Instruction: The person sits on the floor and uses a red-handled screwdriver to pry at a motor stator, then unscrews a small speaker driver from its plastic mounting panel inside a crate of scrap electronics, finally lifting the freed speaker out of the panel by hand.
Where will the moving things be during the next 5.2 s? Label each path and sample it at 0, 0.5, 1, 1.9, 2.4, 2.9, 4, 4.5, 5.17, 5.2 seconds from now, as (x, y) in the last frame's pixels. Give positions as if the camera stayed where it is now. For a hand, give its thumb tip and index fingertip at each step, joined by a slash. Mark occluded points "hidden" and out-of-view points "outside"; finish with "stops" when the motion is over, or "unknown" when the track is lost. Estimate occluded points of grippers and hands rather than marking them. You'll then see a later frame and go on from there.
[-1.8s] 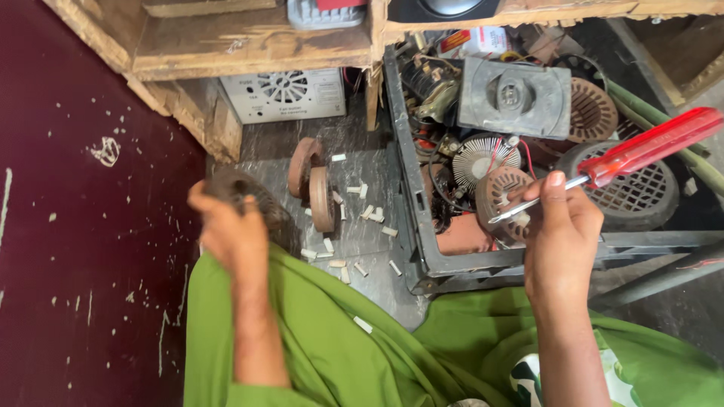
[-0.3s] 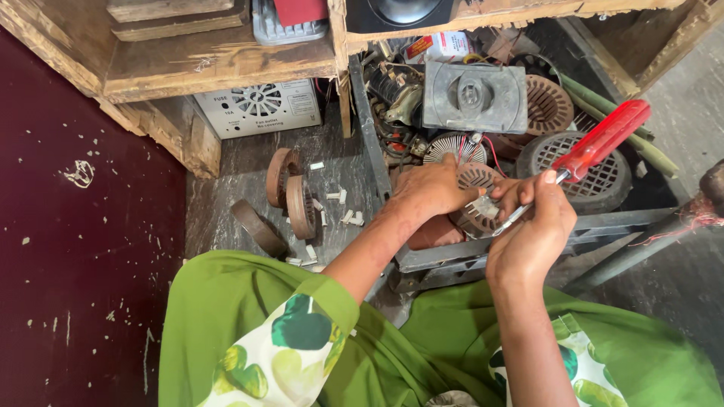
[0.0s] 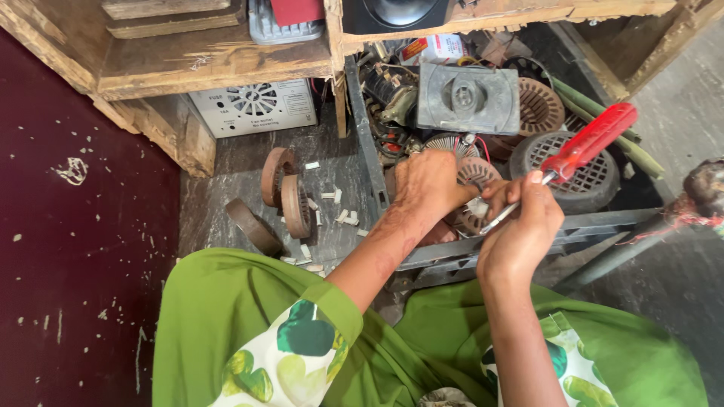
red-handled screwdriver: (569, 158) (568, 154) (561, 154) (543, 157) (553, 155) (589, 181) (563, 161) (586, 177) stops
rusty slotted stator ring: (471, 197) (401, 149) (333, 174) (335, 236) (326, 237) (318, 221) stops
gray plastic panel with speaker driver: (468, 99) (468, 99) (468, 99) (468, 99) (468, 99) (468, 99) (463, 87) (487, 165) (490, 142) (487, 144)
left hand: (473, 194)/(448, 180) (403, 148)/(376, 126) (311, 166)/(287, 155) (340, 209)/(323, 178) (336, 216)/(316, 185) (436, 171)/(427, 163) (430, 95)/(422, 73) (419, 182)/(432, 167) (410, 187)/(424, 181) (408, 190)/(421, 184)
right hand: (541, 173)/(516, 201) (539, 171)/(515, 198) (534, 169)/(511, 199) (520, 169)/(501, 202) (514, 176)/(494, 199) (527, 178)/(498, 195) (510, 171)/(486, 195) (539, 181)/(511, 196) (549, 190)/(519, 209) (548, 189)/(518, 209)

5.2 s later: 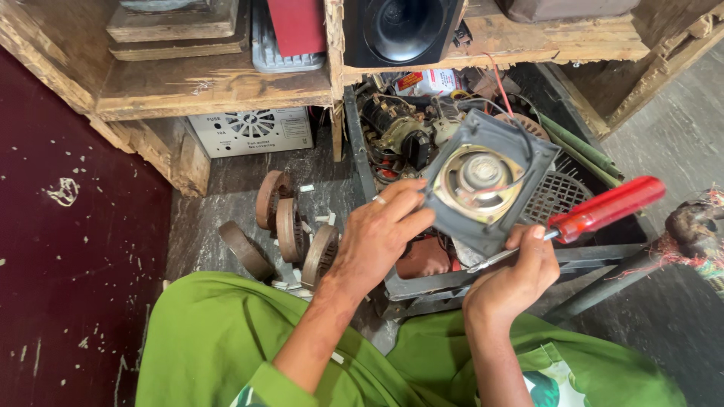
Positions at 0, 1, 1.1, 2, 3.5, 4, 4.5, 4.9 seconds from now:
red-handled screwdriver: (576, 222) (568, 225) (572, 226) (570, 171) (594, 181) (545, 185) (527, 180) (505, 162)
gray plastic panel with speaker driver: (484, 183) (416, 258) (417, 259) (404, 263) (409, 267) stops
left hand: (407, 224)/(422, 220) (361, 293)/(367, 289) (364, 293)/(366, 290) (372, 238)/(340, 206) (371, 265)/(366, 241) (373, 261)/(369, 236) stops
right hand: (543, 229)/(514, 246) (545, 226)/(521, 242) (544, 227)/(519, 243) (532, 190)/(511, 195) (559, 196)/(536, 200) (506, 202)/(489, 212) (484, 201)/(471, 214) (467, 204)/(452, 219)

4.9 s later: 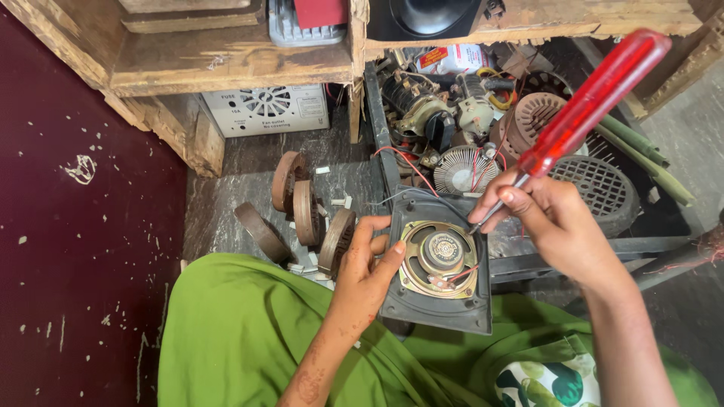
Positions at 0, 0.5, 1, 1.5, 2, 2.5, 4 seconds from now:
red-handled screwdriver: (551, 145) (528, 156) (528, 166) (549, 173) (555, 186) (542, 192) (545, 203)
gray plastic panel with speaker driver: (437, 261) (417, 270) (433, 304) (433, 304) (433, 304) (420, 268) (422, 253)
left hand: (402, 246)/(394, 225) (383, 240)/(386, 206) (511, 229)/(497, 170) (551, 220)/(544, 163) (503, 234)/(480, 171) (388, 216)/(385, 214) (395, 200)/(407, 187)
right hand: (505, 191)/(486, 206) (482, 222)/(465, 222) (485, 230)/(475, 226) (535, 218)/(535, 185) (671, 88)/(615, 103) (641, 83)/(595, 106) (722, 18)/(619, 80)

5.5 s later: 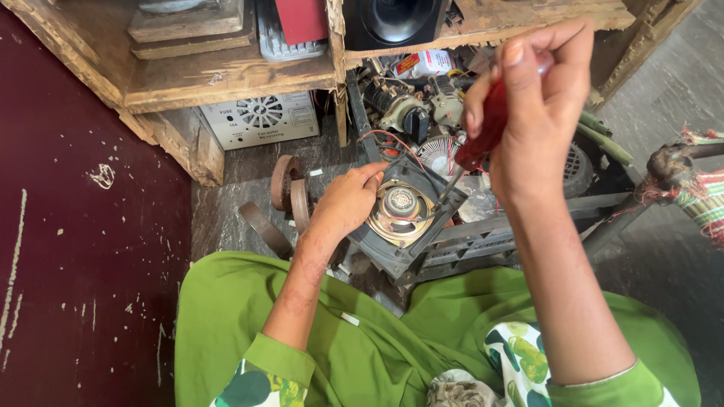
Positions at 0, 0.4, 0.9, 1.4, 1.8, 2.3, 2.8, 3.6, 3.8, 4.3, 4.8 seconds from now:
red-handled screwdriver: (480, 142) (479, 139) (492, 144) (487, 134) (485, 139) (462, 130) (482, 141) (480, 126) (479, 120) (497, 139) (490, 147)
right hand: (523, 42)/(522, 55) (560, 33)/(497, 59) (552, 55)/(547, 70) (597, 20)/(534, 45) (521, 46)/(520, 50) (460, 68)/(499, 35) (493, 46)/(503, 44) (505, 64)/(514, 16) (540, 50)/(506, 32) (538, 40)/(537, 54) (514, 74)/(547, 80)

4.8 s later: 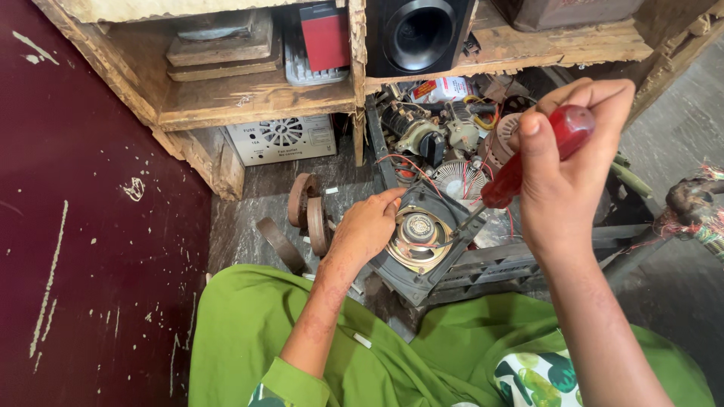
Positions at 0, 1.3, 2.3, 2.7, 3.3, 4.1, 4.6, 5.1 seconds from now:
red-handled screwdriver: (507, 181) (508, 172) (545, 168) (501, 171) (501, 173) (497, 167) (505, 163) (545, 161)
left hand: (395, 200)/(403, 191) (394, 200)/(400, 190) (394, 214)/(386, 180) (403, 222)/(401, 204) (403, 221)/(397, 216) (402, 219)/(394, 217) (389, 219)/(383, 219) (365, 203)/(357, 205)
right hand: (531, 115)/(563, 121) (525, 117)/(558, 107) (663, 137)/(634, 120) (585, 128)/(571, 122) (593, 129)/(569, 121) (533, 139)/(546, 121) (572, 117)/(574, 126) (622, 130)/(626, 132)

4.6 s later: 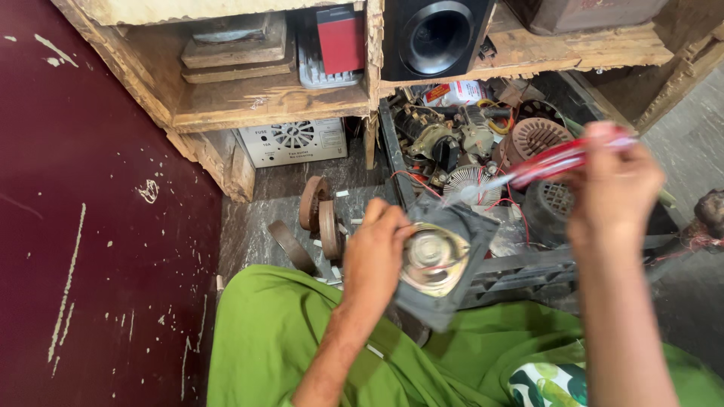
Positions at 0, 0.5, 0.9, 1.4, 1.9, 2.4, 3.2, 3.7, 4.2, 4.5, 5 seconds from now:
red-handled screwdriver: (528, 172) (574, 172) (546, 212) (541, 206) (519, 179) (518, 178) (485, 139) (462, 114) (467, 105) (454, 91) (444, 96)
gray plastic panel with speaker driver: (433, 259) (425, 247) (427, 246) (427, 214) (433, 206) (436, 204) (416, 182) (409, 158) stops
left hand: (408, 227)/(401, 228) (383, 210)/(374, 212) (399, 218)/(388, 215) (397, 187)/(397, 180) (405, 179)/(408, 165) (408, 178)/(409, 165) (391, 156)/(392, 151) (386, 133)/(388, 123) stops
right hand: (602, 126)/(602, 136) (659, 142)/(662, 144) (619, 172)/(641, 172) (599, 159)/(620, 163) (557, 120)/(578, 128) (552, 121)/(574, 124) (490, 100)/(509, 79) (498, 24)/(479, 74) outside/(507, 34) outside/(472, 0) (428, 37)/(466, 20)

